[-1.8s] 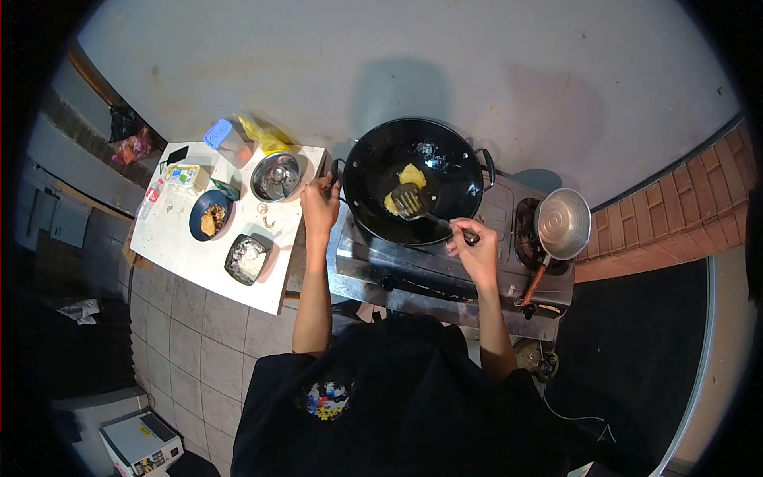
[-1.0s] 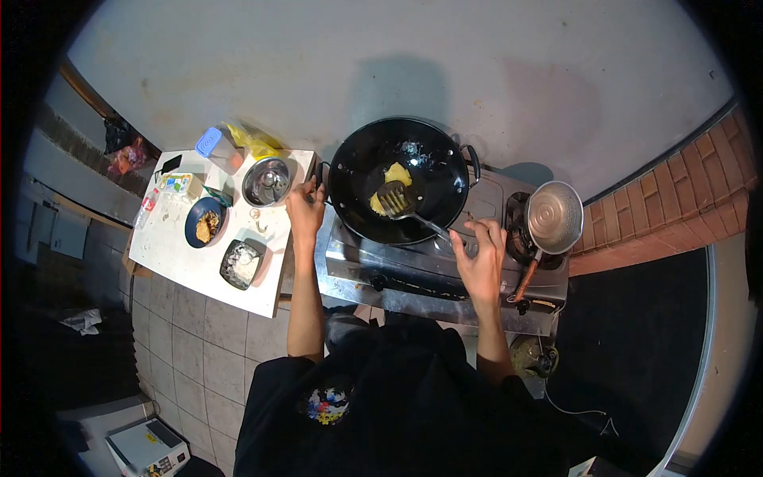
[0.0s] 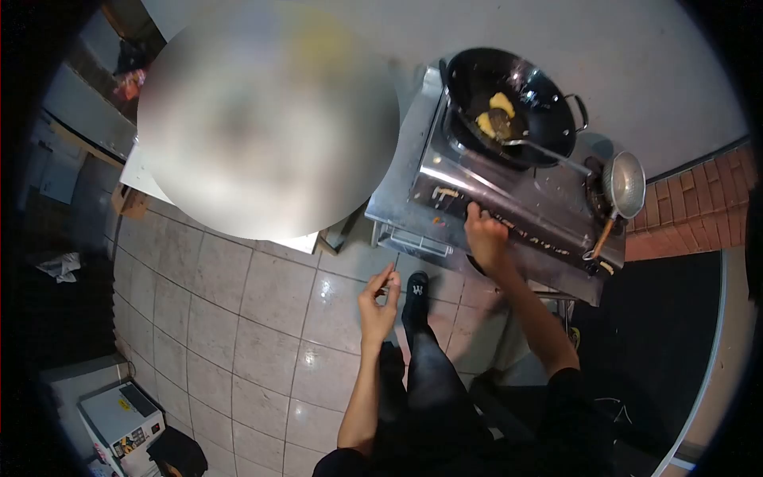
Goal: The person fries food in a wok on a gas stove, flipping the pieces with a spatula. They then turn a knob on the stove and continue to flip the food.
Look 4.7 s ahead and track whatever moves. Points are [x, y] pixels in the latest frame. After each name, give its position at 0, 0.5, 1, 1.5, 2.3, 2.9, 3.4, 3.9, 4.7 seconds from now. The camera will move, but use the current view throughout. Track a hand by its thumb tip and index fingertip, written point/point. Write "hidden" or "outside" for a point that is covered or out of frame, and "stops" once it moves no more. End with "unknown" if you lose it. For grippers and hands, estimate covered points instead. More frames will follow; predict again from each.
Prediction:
slotted spatula with metal handle: [535, 147] [535, 147] [535, 147] [535, 147] [551, 131] [579, 118] [546, 122] [557, 120] [570, 110]
larger yellow fritter: [488, 124] [488, 124] [488, 124] [488, 124] [488, 124] [488, 124] [483, 111] [504, 115] [528, 118]
smaller yellow fritter: [502, 104] [502, 104] [502, 104] [502, 104] [502, 104] [502, 104] [503, 104] [524, 108] [524, 98]
left hand: [397, 279]/[392, 262] [405, 294]/[402, 280] [392, 297]/[390, 283] [414, 176]/[403, 161] [445, 82]/[430, 72] [442, 80]/[431, 70] [440, 81]/[431, 73] stops
right hand: [472, 218]/[474, 215] [473, 218]/[478, 213] [482, 227]/[501, 223] [567, 191]/[574, 188] [575, 146]/[574, 149] [590, 96]/[593, 106] [569, 112]/[565, 120] [570, 115]/[568, 125] [572, 90]/[576, 107]

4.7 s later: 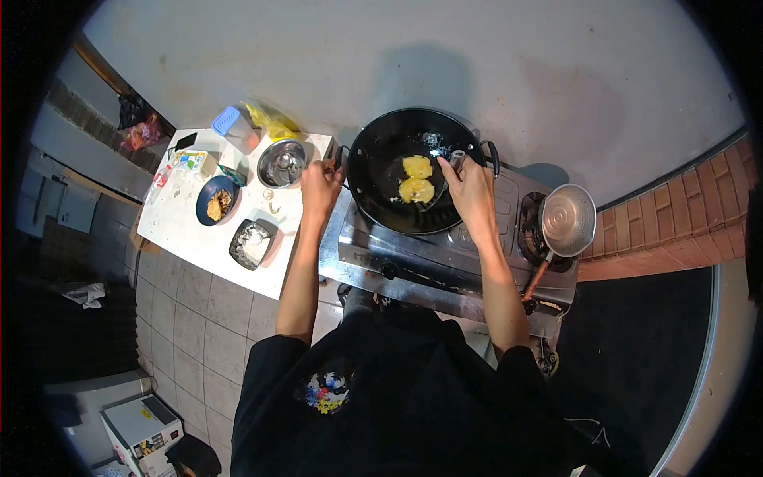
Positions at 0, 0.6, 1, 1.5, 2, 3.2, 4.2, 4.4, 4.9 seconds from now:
slotted spatula with metal handle: [444, 182] [453, 197] [470, 184] [446, 196] [440, 203] [452, 192] [442, 203] [436, 201] [440, 196]
right hand: [444, 160]/[457, 173] [453, 174]/[468, 186] [472, 162]/[485, 181] [466, 178]/[468, 201] [457, 192]/[456, 206] [470, 185]/[467, 189] [459, 188]/[457, 197] [448, 187]/[447, 195] [453, 184]/[451, 193]

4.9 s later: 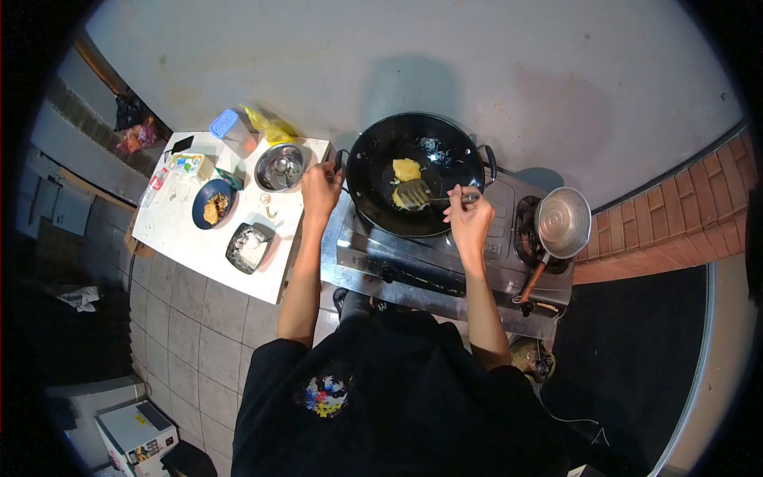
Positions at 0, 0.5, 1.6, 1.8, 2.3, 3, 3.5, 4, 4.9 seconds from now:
slotted spatula with metal handle: [440, 199] [435, 178] stops
right hand: [453, 187]/[451, 196] [450, 165]/[448, 175] stops

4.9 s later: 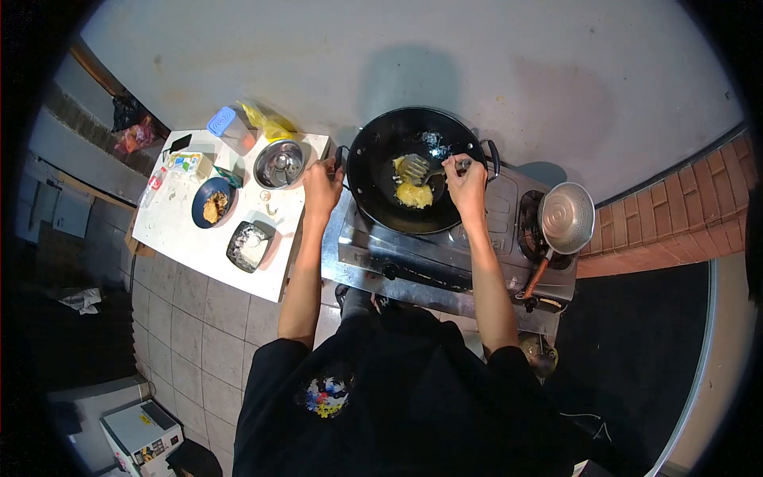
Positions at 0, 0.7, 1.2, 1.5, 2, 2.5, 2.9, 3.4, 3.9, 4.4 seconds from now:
slotted spatula with metal handle: [438, 173] [455, 170] [449, 173] [446, 172] [456, 165] [464, 171] [460, 171] [458, 171] [459, 162] [456, 170]
right hand: [449, 159]/[450, 168] [470, 155]/[468, 164] [461, 159]/[461, 167] [458, 159]/[459, 165] [467, 156]/[467, 161] [472, 164]/[475, 165] [466, 158]/[471, 161] [463, 156]/[468, 163] [467, 151]/[471, 156] [463, 157]/[466, 159]

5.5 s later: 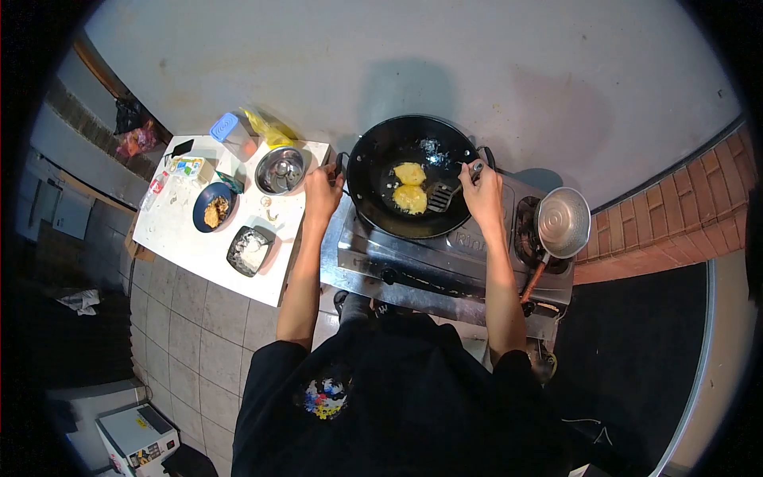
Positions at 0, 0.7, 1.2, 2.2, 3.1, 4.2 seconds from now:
slotted spatula with metal handle: [457, 190] [451, 195] [456, 195] [451, 197] [442, 196] [443, 190]
right hand: [464, 166]/[471, 176] [463, 170]/[468, 184] [459, 168]/[470, 182] [454, 170]/[465, 184] [447, 167]/[453, 188] [446, 176]/[458, 189]

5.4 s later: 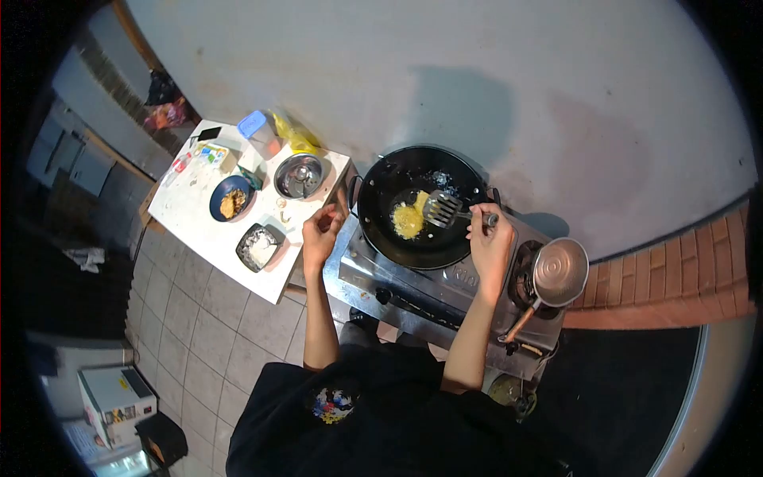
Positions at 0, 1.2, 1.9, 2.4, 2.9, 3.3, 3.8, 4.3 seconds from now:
slotted spatula with metal handle: [465, 216] [443, 227] [444, 235] [450, 239] [445, 243] [440, 243] stops
left hand: [340, 216]/[336, 207] [347, 188]/[344, 181] [353, 192]/[349, 183] [353, 193]/[350, 181] [351, 196]/[348, 182] [345, 195]/[342, 183] [349, 201]/[346, 192] [349, 200]/[346, 191]
right hand: [476, 206]/[475, 210] [455, 219]/[455, 223] [456, 223]/[458, 231] [463, 229]/[465, 236] [458, 230]/[461, 238] [449, 236]/[451, 240] [448, 244]/[449, 244] [446, 242]/[447, 245]

